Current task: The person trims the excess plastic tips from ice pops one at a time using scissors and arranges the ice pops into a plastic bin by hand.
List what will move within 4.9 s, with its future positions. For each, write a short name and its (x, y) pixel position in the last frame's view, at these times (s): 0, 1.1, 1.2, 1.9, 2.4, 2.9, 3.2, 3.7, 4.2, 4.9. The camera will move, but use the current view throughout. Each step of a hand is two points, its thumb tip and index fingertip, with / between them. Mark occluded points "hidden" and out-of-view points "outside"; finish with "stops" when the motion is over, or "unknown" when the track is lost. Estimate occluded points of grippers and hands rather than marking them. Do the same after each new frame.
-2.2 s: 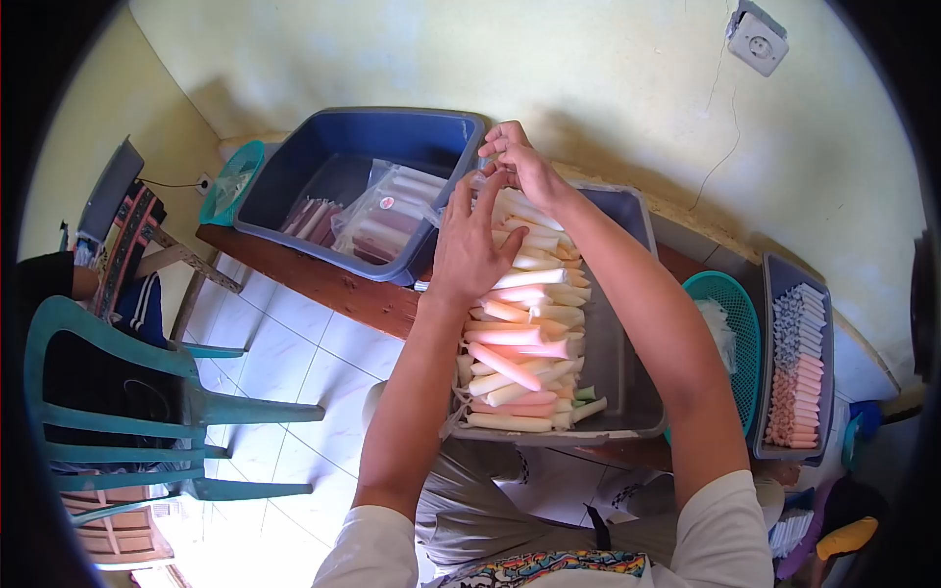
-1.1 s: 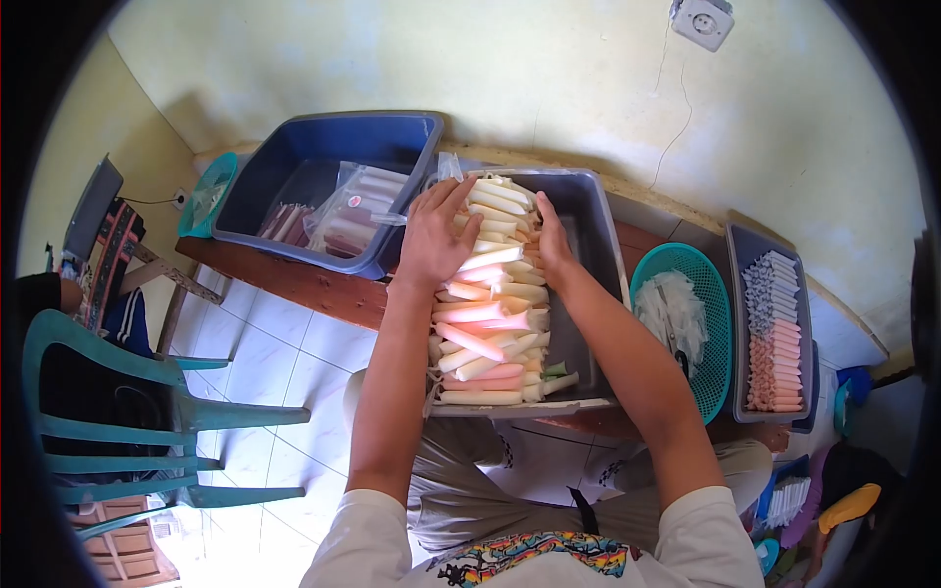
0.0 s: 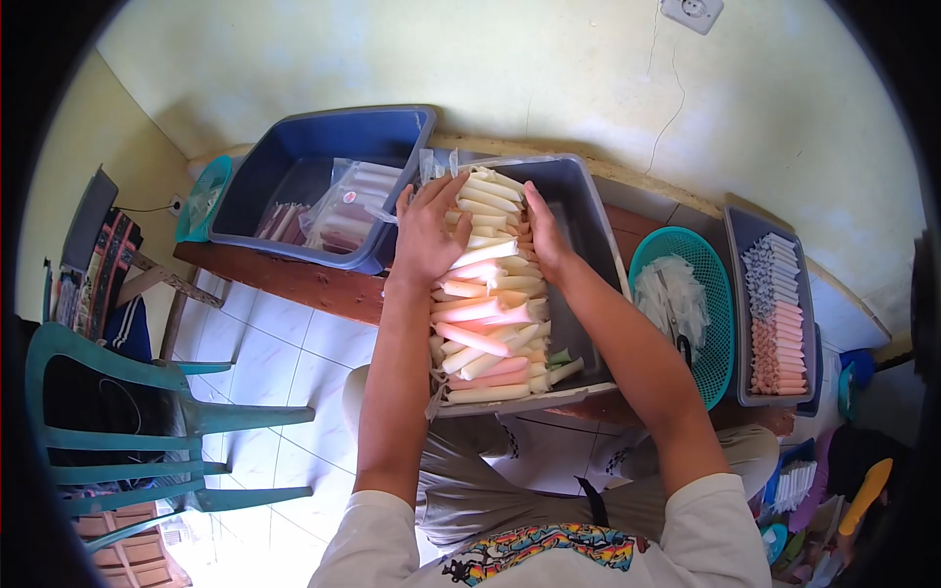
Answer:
white ice pop: hidden hidden hidden hidden (519, 206) (537, 200) (514, 174) (469, 172) (478, 169) (479, 179)
right hand: (527, 184)/(493, 200) (527, 188)/(482, 201) (527, 187)/(483, 200) (534, 177)/(502, 200) (523, 205)/(528, 207) (549, 204)/(554, 203) (530, 180)/(530, 167) (476, 179)/(470, 163) (490, 175)/(480, 155) (497, 187)/(490, 169)

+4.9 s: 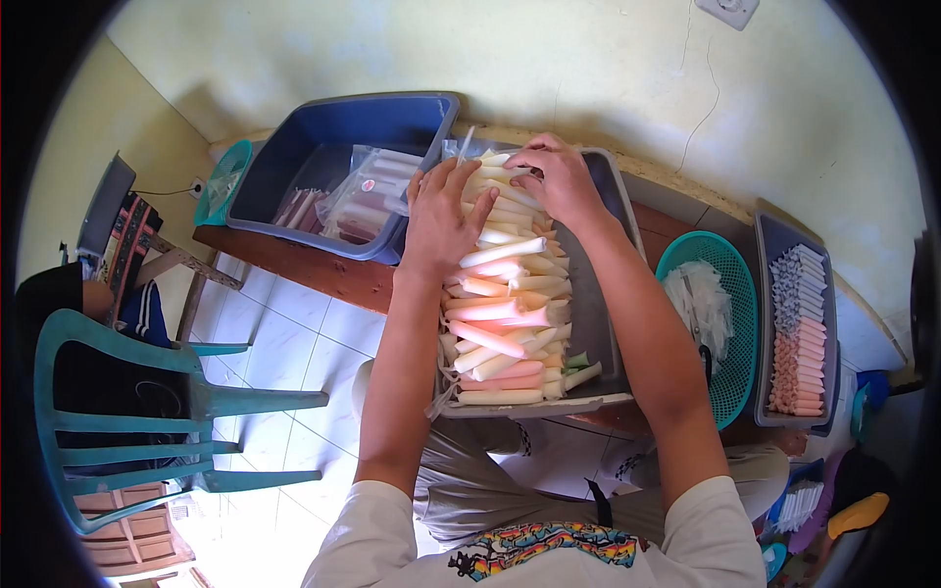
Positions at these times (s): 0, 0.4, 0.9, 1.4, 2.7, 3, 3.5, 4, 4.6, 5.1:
left hand: (492, 193)/(475, 162) (490, 194)/(473, 160) (486, 199)/(480, 160) (485, 204)/(480, 162) (480, 216)/(479, 166) (493, 220)/(485, 173) (513, 257)/(501, 214) (503, 256)/(499, 222) stops
right hand: (521, 180)/(515, 162) (557, 166)/(553, 174) (556, 170)/(514, 191) (554, 167)/(507, 181) (563, 200)/(515, 212) (550, 202)/(508, 211) (533, 238)/(518, 222) (501, 266)/(512, 224) (537, 227)/(529, 232) (542, 239)/(508, 245)

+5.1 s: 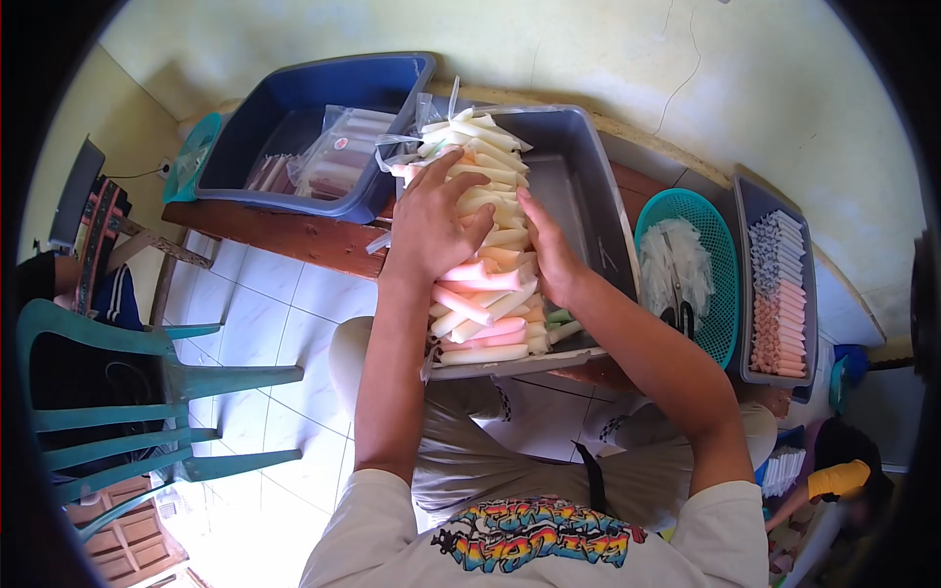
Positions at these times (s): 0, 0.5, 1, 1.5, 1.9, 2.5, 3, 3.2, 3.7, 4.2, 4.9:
white ice pop: (563, 332) (563, 332) (563, 332) (563, 332) (563, 332) (548, 335) (548, 329) (550, 324) (565, 318) (575, 315) (695, 263)
left hand: (484, 208)/(482, 176) (486, 211)/(485, 177) (506, 245)/(484, 186) (505, 283)/(481, 217) (495, 286)/(477, 220) unknown
right hand: (522, 187)/(486, 197) (538, 182)/(490, 192) (525, 219)/(504, 224) (520, 213)/(476, 227) (536, 232)/(516, 233) (560, 335)/(545, 302) (558, 341)/(559, 335) (563, 336)/(564, 327) (585, 321)/(585, 311) (587, 322)/(587, 311) (676, 281)/(686, 253)

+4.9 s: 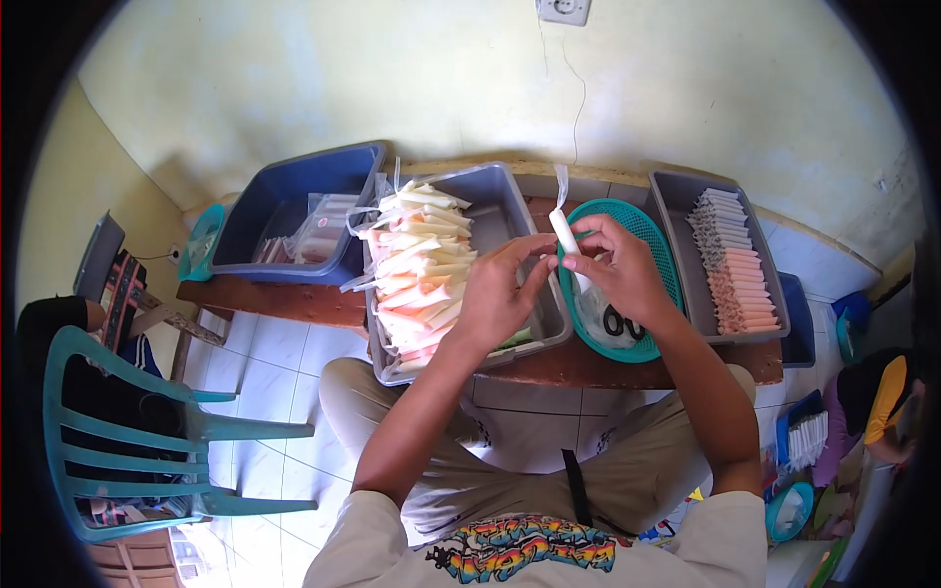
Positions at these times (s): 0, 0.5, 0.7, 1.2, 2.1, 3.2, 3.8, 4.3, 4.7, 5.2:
black-handled scissors: (617, 315) (617, 315) (617, 315) (619, 302) (639, 287) (634, 286) (634, 294) (639, 289) (626, 290) (616, 290)
white ice pop: (566, 237) (631, 230) (634, 233) (616, 232) (613, 211) (610, 231) stops
left hand: (550, 262)/(549, 240) (607, 253)/(607, 234) (608, 257)/(609, 238) (590, 256)/(591, 236) (576, 236)/(583, 216) (575, 262)/(588, 244) (577, 263)/(589, 249) (574, 262)/(587, 247) (581, 261)/(594, 242) (580, 261)/(591, 241)
right hand: (566, 260)/(575, 238) (605, 261)/(610, 247) (613, 262)/(617, 245) (622, 314)/(634, 285) (636, 317)/(642, 277) (619, 324)/(626, 267) (619, 325)/(626, 273) (621, 318)/(633, 273) (609, 318)/(625, 274) (609, 321)/(619, 276)

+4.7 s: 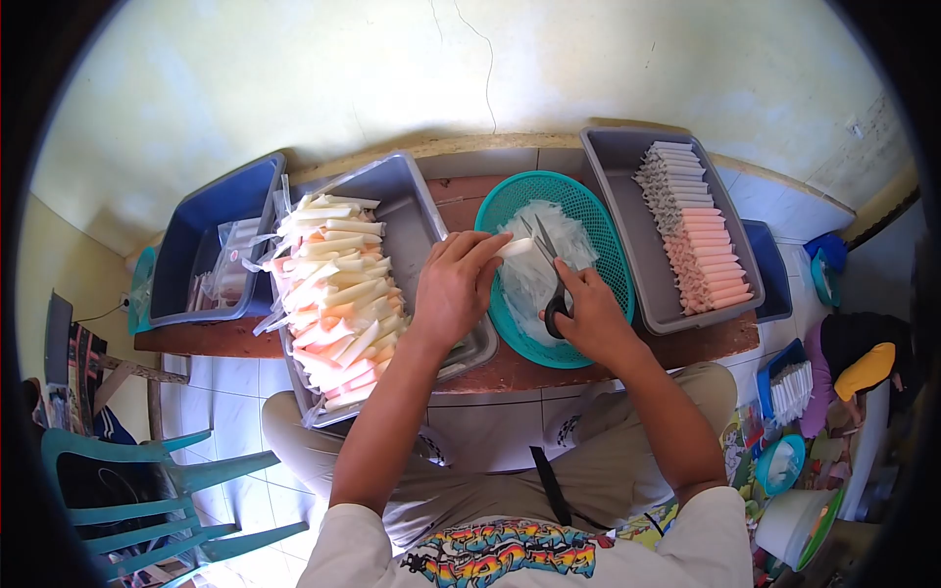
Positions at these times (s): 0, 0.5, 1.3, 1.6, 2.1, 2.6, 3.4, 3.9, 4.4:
black-handled scissors: (560, 284) (551, 280) (541, 305) stops
white ice pop: (513, 248) (512, 248) (486, 222) (431, 225) (380, 194) (371, 202) stops
left hand: (496, 262)/(508, 238) (495, 262)/(505, 237) (478, 245)/(471, 215) (437, 245)/(414, 205) (353, 215)/(337, 184) (340, 218)/(355, 197) (359, 229)/(366, 222) stops
right hand: (545, 316)/(560, 260) (548, 312)/(555, 259) (512, 286)/(517, 249) (444, 258)/(448, 230) (396, 203)/(390, 188) (382, 193)/(383, 192) (384, 198)/(386, 200) stops

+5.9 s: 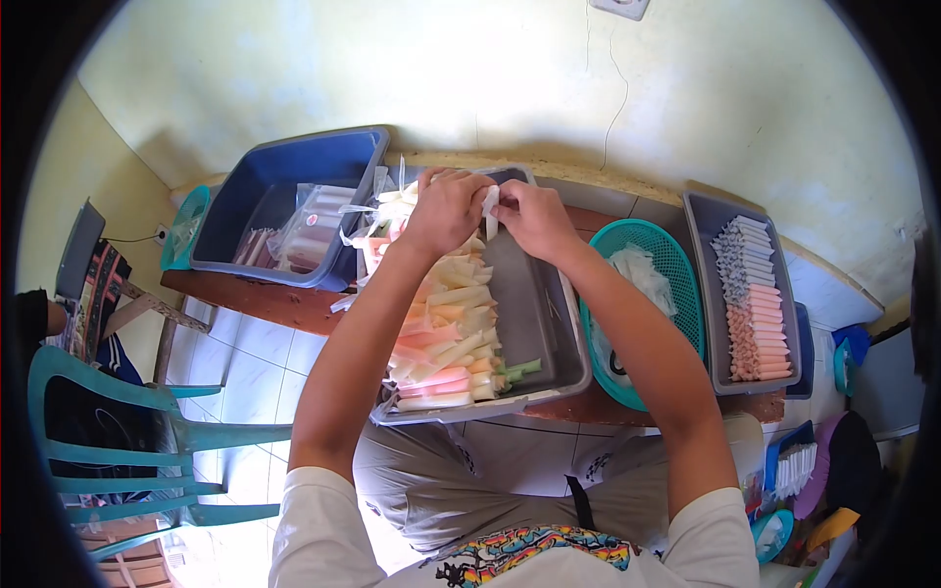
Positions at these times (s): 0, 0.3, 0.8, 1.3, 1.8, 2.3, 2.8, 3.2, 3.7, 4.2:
black-handled scissors: (617, 359) (617, 359) (617, 359) (617, 359) (637, 340) (643, 335) (657, 335) (656, 336) (653, 339) (650, 343)
white ice pop: (490, 198) (543, 188) (638, 261) (625, 277) (626, 280) (625, 276) (591, 251) (609, 271) (618, 281) (618, 282)
left hand: (481, 196)/(487, 188) (529, 205)/(542, 184) (627, 285)/(646, 239) (616, 297)/(628, 259) (616, 302)/(627, 263) (617, 299)/(630, 260) (582, 268)/(593, 230) (594, 287)/(618, 254) (598, 295)/(624, 268) (593, 296)/(624, 271)
right hand: (492, 210)/(496, 200) (537, 201)/(534, 190) (641, 270)/(636, 254) (632, 310)/(636, 291) (627, 356)/(644, 317) (630, 354)/(645, 313) (624, 378)/(648, 301) (620, 367)/(644, 290) (622, 362)/(644, 290) (619, 362)/(642, 298)

